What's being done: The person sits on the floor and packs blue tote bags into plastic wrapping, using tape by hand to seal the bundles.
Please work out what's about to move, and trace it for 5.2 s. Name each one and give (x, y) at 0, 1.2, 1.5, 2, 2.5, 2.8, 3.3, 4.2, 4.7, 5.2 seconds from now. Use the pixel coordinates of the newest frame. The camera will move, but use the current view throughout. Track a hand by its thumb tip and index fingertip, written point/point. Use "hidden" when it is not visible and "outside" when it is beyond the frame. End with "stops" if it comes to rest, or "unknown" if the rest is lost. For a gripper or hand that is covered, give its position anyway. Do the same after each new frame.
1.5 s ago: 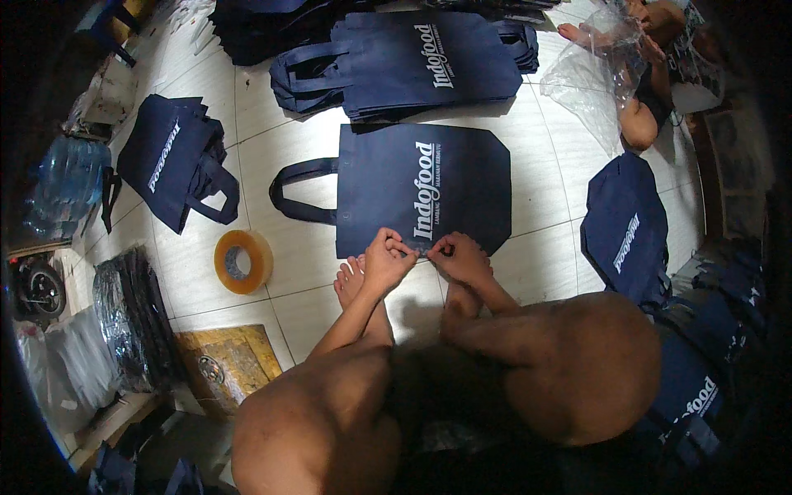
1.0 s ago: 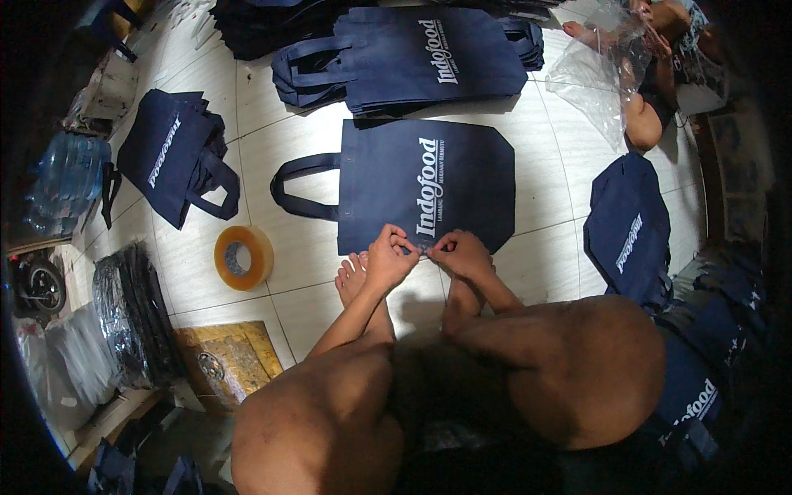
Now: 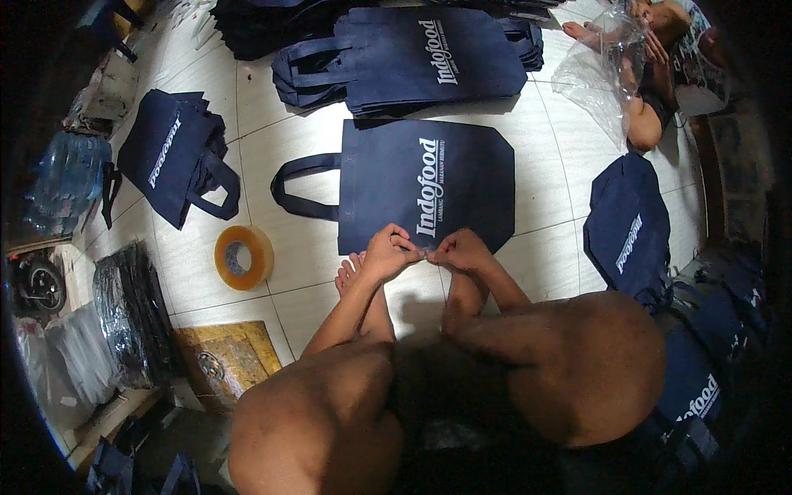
navy Indofood tote bag: (427, 186) (427, 186) (427, 186) (427, 186) (427, 186) (420, 189) (625, 177) (612, 196) (616, 199) (639, 226)
small piece of clear tape: (426, 252) (423, 251) (427, 251) (428, 250) (366, 240) (234, 322) hidden hidden hidden hidden
left hand: (420, 254)/(406, 240) (417, 252)/(404, 239) (419, 252)/(405, 238) (420, 253)/(405, 238) (351, 249)/(341, 240) (228, 313)/(227, 313) (331, 282)/(322, 277) (246, 371)/(240, 385) (194, 313)/(194, 318) (237, 172)/(228, 176)
right hand: (431, 258)/(440, 257) (431, 257)/(442, 257) (431, 257)/(444, 255) (432, 254)/(441, 254) (468, 220)/(479, 211) (493, 193)/(515, 184) (685, 216)/(698, 205) (622, 151)/(628, 132) (620, 167)/(627, 153) (569, 158)/(577, 146)

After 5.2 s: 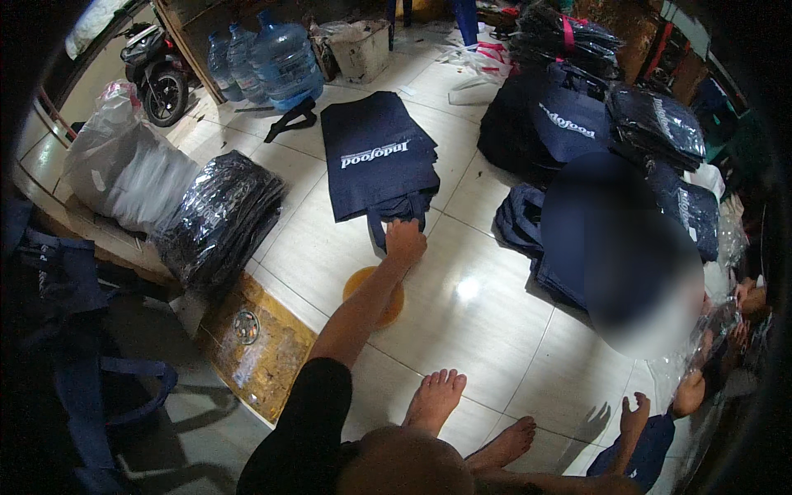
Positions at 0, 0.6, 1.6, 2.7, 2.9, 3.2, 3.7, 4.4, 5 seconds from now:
navy Indofood tote bag: (377, 158) (520, 344) (584, 339) (540, 342) stops
roll of clear yellowish tape: (374, 297) (374, 297) (374, 297) (374, 297) (375, 290) (418, 276) outside (530, 454) (514, 444)
left hand: (426, 232)/(416, 227) (527, 388)/(507, 365) (567, 390)/(600, 349) (345, 295)/(334, 269) (387, 315)/(372, 292) (423, 299)/(419, 269) outside (481, 480)/(499, 444) (489, 469)/(492, 440)
right hand: (628, 402)/(639, 396) (560, 384)/(555, 377) (455, 435)/(459, 405) (621, 393)/(632, 383) (658, 408)/(666, 397) (662, 433)/(681, 415) outside/(581, 459) (506, 479)/(552, 446) (503, 465)/(527, 450)

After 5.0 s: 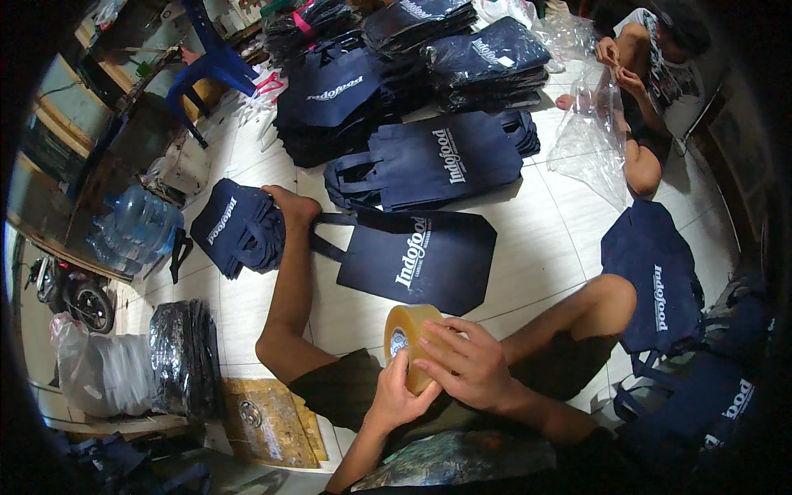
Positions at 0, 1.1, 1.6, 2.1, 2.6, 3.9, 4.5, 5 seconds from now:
roll of clear yellowish tape: (415, 346) (413, 328) (420, 346) (432, 343) (431, 343) (423, 350) stops
left hand: (441, 381)/(418, 357) (407, 381)/(415, 336) (392, 347)/(419, 339) (415, 361)/(433, 348) (404, 346)/(428, 338) (404, 358)/(429, 346) (392, 335)/(430, 333) (396, 351)/(430, 345)
right hand: (424, 370)/(424, 344) (415, 375)/(411, 348) (433, 376)/(423, 355) (428, 356)/(431, 316) (424, 373)/(426, 342) (427, 368)/(424, 333) (426, 373)/(417, 343) (421, 369)/(414, 332)

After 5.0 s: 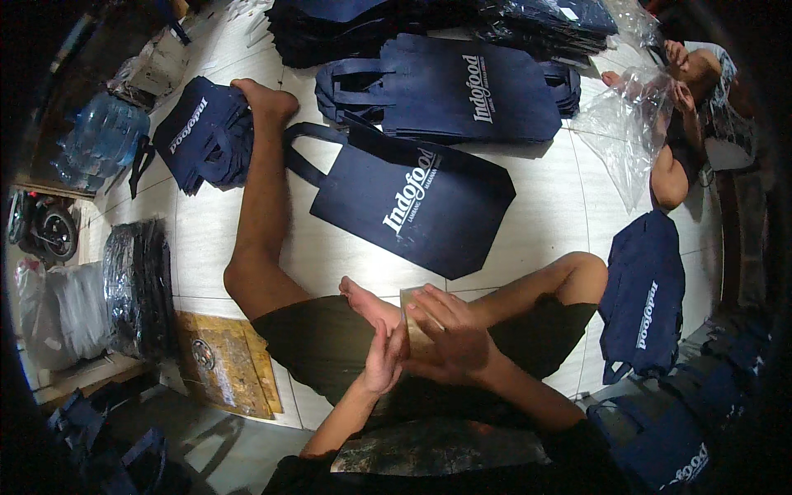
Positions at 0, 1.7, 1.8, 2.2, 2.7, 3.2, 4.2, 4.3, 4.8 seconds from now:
roll of clear yellowish tape: (418, 325) (405, 332) (406, 332) (406, 331) (404, 328) (405, 327) (406, 317) (403, 317) (380, 328)
strip of clear tape: hidden hidden hidden hidden hidden hidden (452, 333) (449, 321) (431, 328)
left hand: (378, 320)/(416, 310) (375, 346)/(401, 318) (376, 347)/(402, 319) (386, 354)/(403, 323) (393, 359)/(403, 322) (431, 376)/(412, 335) (427, 353)/(407, 313) (426, 351)/(402, 311) (396, 354)/(363, 318)
right hand: (407, 351)/(407, 306) (398, 363)/(396, 324) (399, 363)/(398, 325) (403, 358)/(411, 320) (402, 349)/(411, 315) (406, 343)/(416, 310) (467, 346)/(466, 336) (461, 335)/(464, 322) (459, 332)/(458, 316)

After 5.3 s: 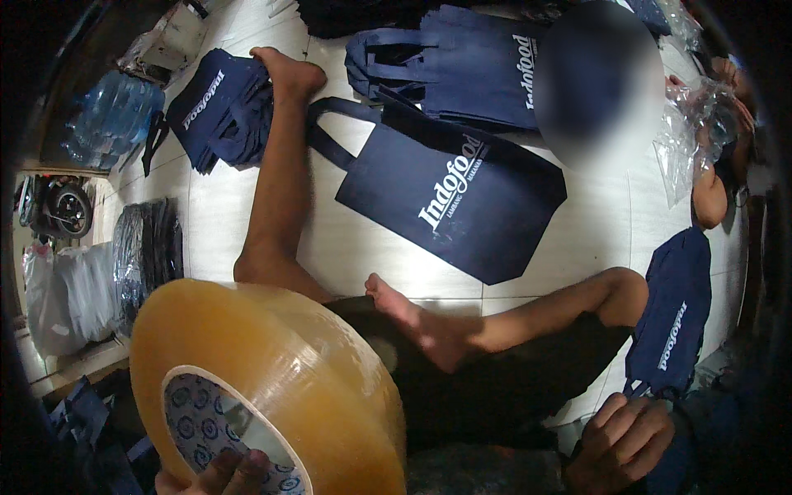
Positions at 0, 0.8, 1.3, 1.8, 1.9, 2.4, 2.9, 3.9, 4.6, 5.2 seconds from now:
navy Indofood tote bag: (454, 194) (454, 194) (454, 194) (442, 189) (434, 189) (430, 195) (457, 208) stops
roll of clear yellowish tape: (266, 402) (229, 298) (235, 293) stops
strip of clear tape: (479, 320) (495, 278) (478, 252) (506, 244) (504, 249) (469, 251) (490, 261) (482, 263) stops
left hand: (339, 456)/(285, 410) (242, 287)/(235, 273) (302, 236)/(284, 215) (421, 213)/(388, 169) (417, 217)/(380, 176) (409, 222)/(372, 194) (424, 237)/(400, 231) (476, 277)/(464, 288) (477, 268)/(469, 287) (475, 268)/(467, 283)
right hand: (565, 422)/(571, 413) (511, 282)/(513, 272) (492, 250)/(492, 241) (518, 243)/(519, 233) (516, 253)/(516, 242) (484, 255)/(481, 242) (503, 266)/(502, 255) (494, 254)/(494, 253) (491, 245)/(494, 242) (491, 244)/(495, 243)

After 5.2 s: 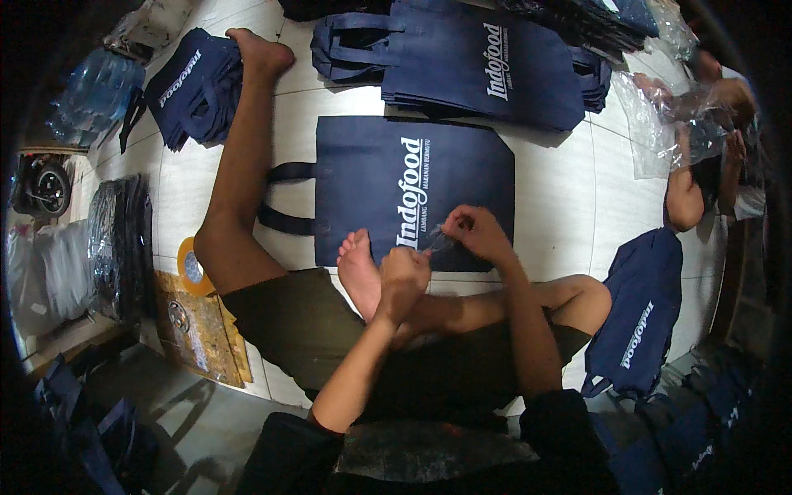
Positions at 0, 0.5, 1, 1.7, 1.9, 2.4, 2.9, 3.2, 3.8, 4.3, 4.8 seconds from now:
left hand: (426, 252)/(418, 267) (422, 252)/(412, 265) (423, 254)/(412, 264) (425, 255)/(413, 266) (426, 257)/(411, 266) (408, 257)/(398, 242) (410, 257)/(426, 204) (408, 262)/(439, 204) stops
right hand: (443, 229)/(448, 228) (433, 229)/(440, 225) (439, 231)/(448, 230) (443, 232)/(450, 230) (440, 235)/(449, 232) (431, 267)/(426, 250) (447, 236)/(448, 212) (444, 235)/(447, 223) (434, 241)/(438, 224) (438, 236)/(448, 231) (439, 230)/(445, 225)

